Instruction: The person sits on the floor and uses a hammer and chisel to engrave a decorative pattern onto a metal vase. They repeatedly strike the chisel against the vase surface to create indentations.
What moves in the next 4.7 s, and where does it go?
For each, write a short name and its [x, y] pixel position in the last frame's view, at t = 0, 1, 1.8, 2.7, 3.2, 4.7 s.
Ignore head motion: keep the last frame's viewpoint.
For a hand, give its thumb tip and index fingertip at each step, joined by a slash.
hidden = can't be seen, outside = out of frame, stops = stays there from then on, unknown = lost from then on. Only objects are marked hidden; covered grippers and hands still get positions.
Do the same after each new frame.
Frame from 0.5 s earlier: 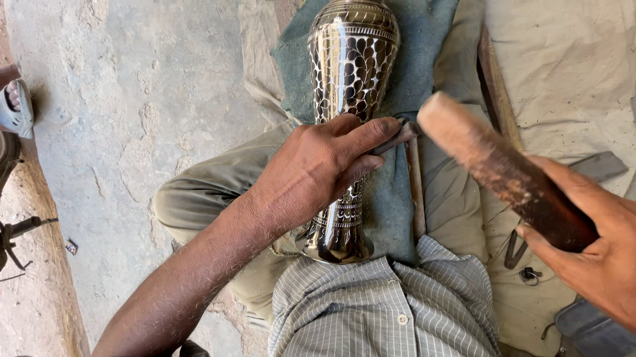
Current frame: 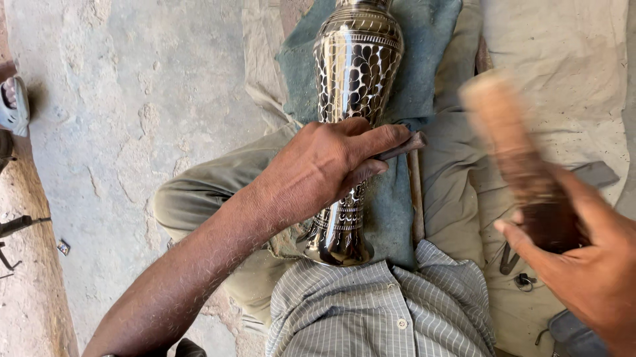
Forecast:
wooden stick mallet: [523, 167] [499, 203] [574, 181] [498, 194] [581, 202] [569, 91]
small metal chisel: [399, 149] [392, 165] [346, 157] [226, 185] [321, 190] [333, 184]
left hand: [387, 167]/[409, 128] [384, 178]/[410, 149] [351, 185]/[345, 145] [237, 198]/[225, 180] [317, 217]/[316, 191] [331, 212]/[338, 165]
right hand: [513, 230]/[536, 190] [483, 243]/[506, 210] [540, 190]/[559, 161] [481, 235]/[486, 205] [536, 224]/[545, 195] [555, 180]/[542, 138]

